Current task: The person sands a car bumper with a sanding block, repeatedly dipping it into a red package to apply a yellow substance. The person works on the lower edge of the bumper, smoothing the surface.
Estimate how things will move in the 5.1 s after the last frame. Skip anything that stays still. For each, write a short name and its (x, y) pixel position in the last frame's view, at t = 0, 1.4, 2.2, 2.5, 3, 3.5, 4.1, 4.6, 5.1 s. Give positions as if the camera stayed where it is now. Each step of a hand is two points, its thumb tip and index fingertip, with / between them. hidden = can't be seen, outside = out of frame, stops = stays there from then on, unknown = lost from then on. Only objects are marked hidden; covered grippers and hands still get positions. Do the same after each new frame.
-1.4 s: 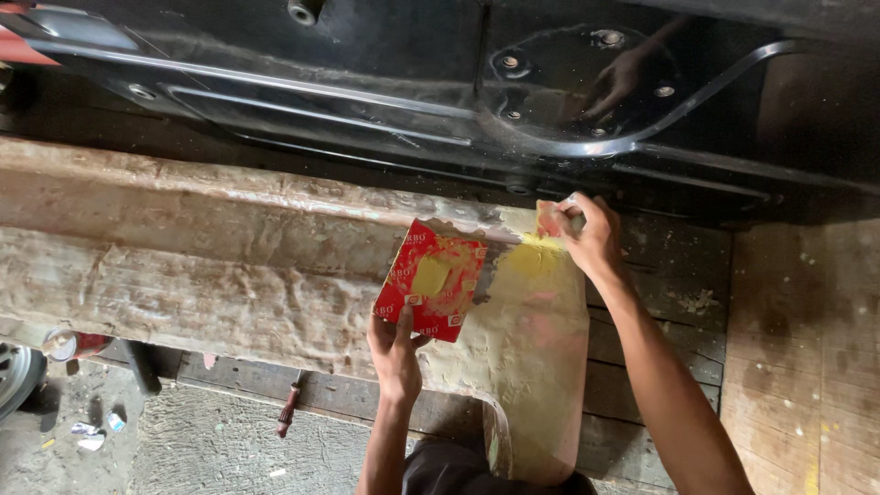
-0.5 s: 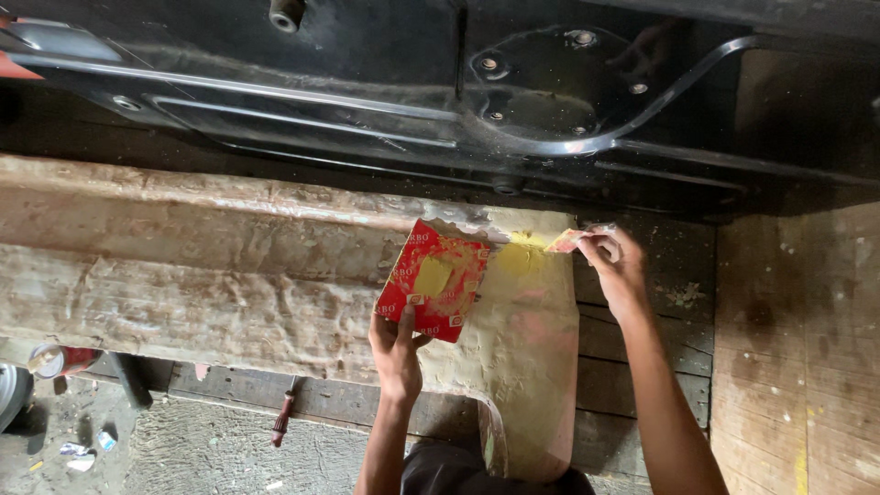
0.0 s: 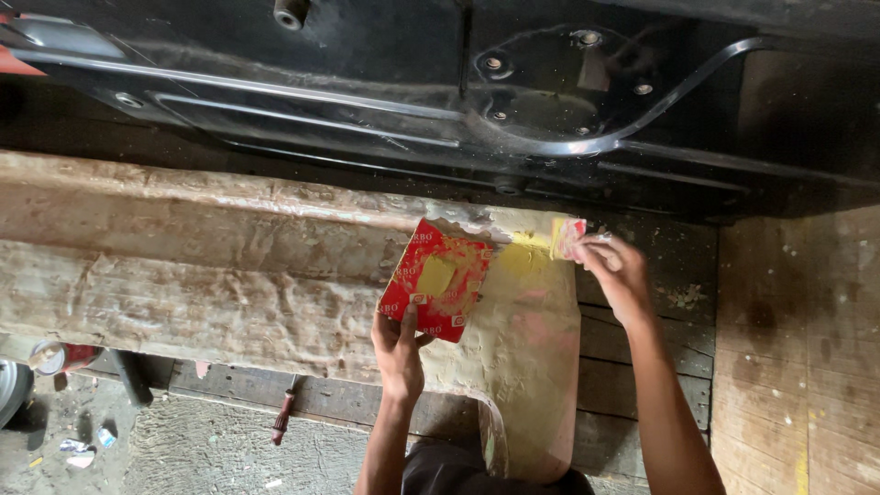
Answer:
small red putty spreader: (568, 239) (551, 249) (548, 235) (555, 224) (587, 229) (550, 237) (538, 237) (577, 239) (534, 241)
right hand: (581, 251)/(578, 246) (547, 239)/(550, 231) (552, 221)/(561, 222) (561, 214)/(569, 215) (604, 225)/(605, 226) (559, 235)/(562, 230) (537, 236)/(545, 238) (581, 237)/(585, 239) (540, 242)/(546, 242)

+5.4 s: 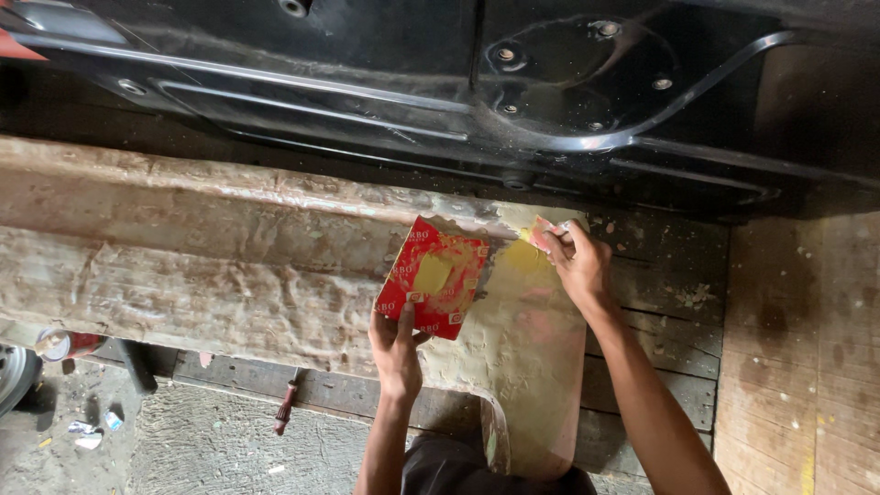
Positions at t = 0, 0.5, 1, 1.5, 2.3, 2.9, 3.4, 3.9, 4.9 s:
small red putty spreader: (542, 234) (563, 239) (563, 236) (564, 239) (533, 231) (582, 234) (553, 231) (542, 231) (529, 235)
right hand: (548, 234)/(555, 232) (566, 239)/(576, 243) (570, 237)/(573, 234) (570, 240)/(575, 241) (538, 228)/(546, 225) (593, 227)/(598, 226) (557, 218)/(562, 217) (546, 228)/(553, 226) (528, 233)/(536, 234)

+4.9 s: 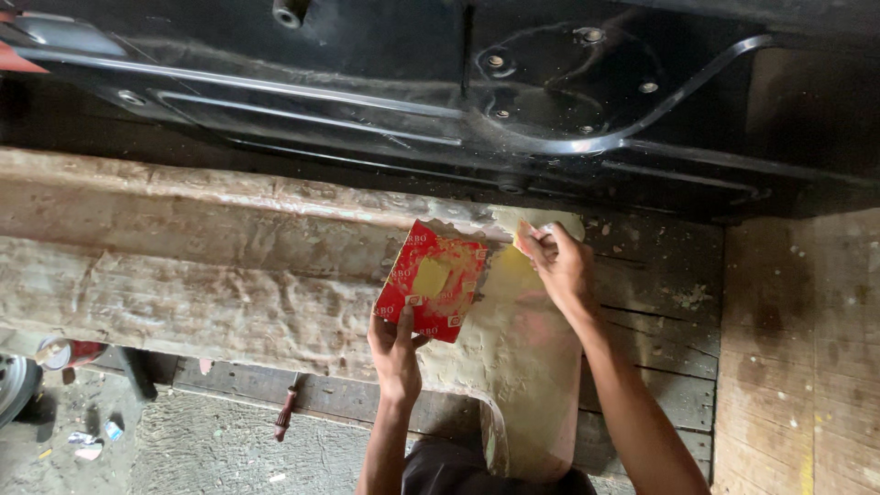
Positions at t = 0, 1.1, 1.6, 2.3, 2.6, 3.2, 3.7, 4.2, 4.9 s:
small red putty spreader: (527, 238) (551, 254) (543, 260) (563, 276) (546, 270) (539, 269) (574, 275) (543, 269) (521, 264)
right hand: (525, 237)/(533, 238) (564, 252)/(567, 253) (555, 252)/(555, 251) (580, 271)/(578, 275) (557, 262)/(557, 264) (542, 260)/(542, 258) (581, 266)/(587, 269) (542, 251)/(547, 247) (525, 250)/(525, 249)

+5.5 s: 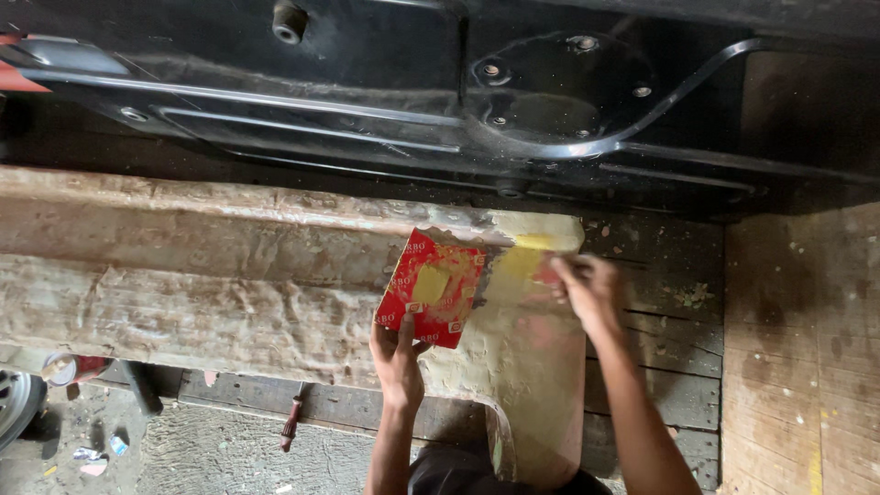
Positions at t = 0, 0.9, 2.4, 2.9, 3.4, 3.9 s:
red cardboard palette with yellow putty: (432, 287) (435, 282) (458, 310) (444, 315) (417, 323) (411, 313)
small red putty spreader: (550, 269) (539, 270) (566, 301) (537, 332) (484, 348) (479, 334)
left hand: (408, 315)/(405, 303) (411, 311)/(409, 298) (420, 347)/(419, 329) (399, 355)/(398, 331) (367, 369)/(372, 339) (365, 367)/(364, 340)
right hand: (562, 262)/(564, 262) (547, 254)/(547, 252) (574, 315)/(567, 299) (543, 335)/(539, 326) (498, 339)/(493, 324) (497, 324)/(493, 324)

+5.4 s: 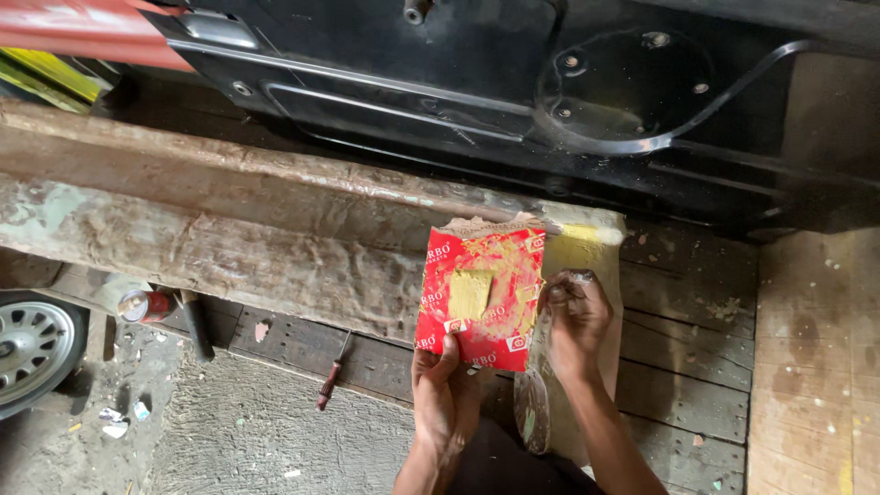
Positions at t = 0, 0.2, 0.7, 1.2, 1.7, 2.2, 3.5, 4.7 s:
red cardboard palette with yellow putty: (483, 293) (496, 285) (479, 272) (482, 270) (492, 270) (500, 272) (514, 286) (488, 288)
small red putty spreader: (545, 300) (560, 304) (585, 291) (565, 308) (570, 307) (562, 319) (564, 333) (544, 311)
left hand: (449, 333)/(457, 311) (453, 330)/(463, 310) (437, 309)/(442, 287) (438, 308)/(444, 288) (447, 303)/(455, 281) (452, 305)/(460, 283) (471, 318)/(483, 298) (454, 328)/(460, 310)
right hand: (550, 285)/(553, 279) (555, 286)/(556, 277) (600, 286)/(596, 278) (590, 322)/(604, 304) (583, 323)/(595, 286) (576, 305)/(570, 294) (558, 314)/(558, 303) (557, 301)/(556, 298)

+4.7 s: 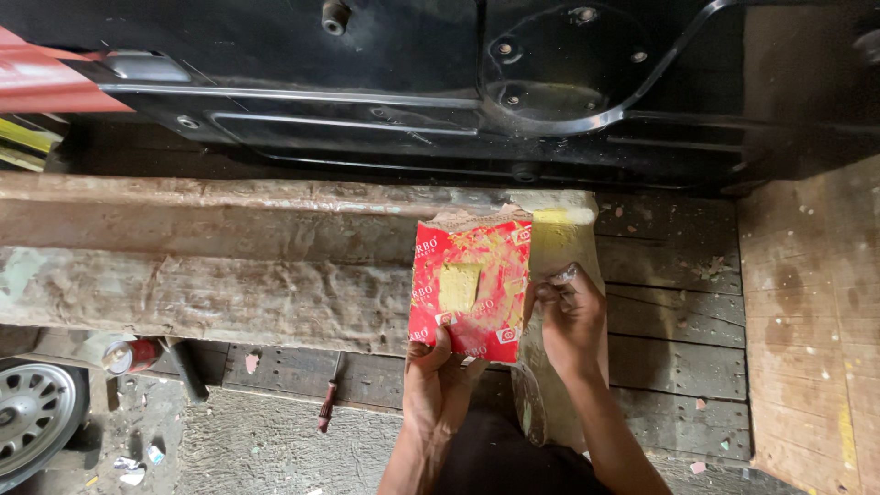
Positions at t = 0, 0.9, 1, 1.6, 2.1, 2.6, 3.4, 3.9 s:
red cardboard palette with yellow putty: (472, 286) (471, 278) (478, 276) (473, 267) (475, 269) (478, 259) (486, 284) (490, 282)
small red putty spreader: (532, 300) (580, 271) (577, 271) (542, 301) (538, 316) (539, 331) (550, 286) (528, 308)
left hand: (443, 332)/(446, 312) (431, 314)/(429, 297) (433, 315)/(431, 296) (431, 306)/(428, 286) (441, 305)/(435, 282) (440, 301)/(435, 284) (449, 320)/(430, 290) (455, 318)/(433, 288)
right hand: (543, 287)/(541, 285) (589, 267)/(588, 253) (590, 267)/(591, 254) (552, 296)/(549, 284) (538, 310)/(535, 304) (552, 316)/(542, 314) (559, 278)/(553, 270) (533, 297)/(529, 294)

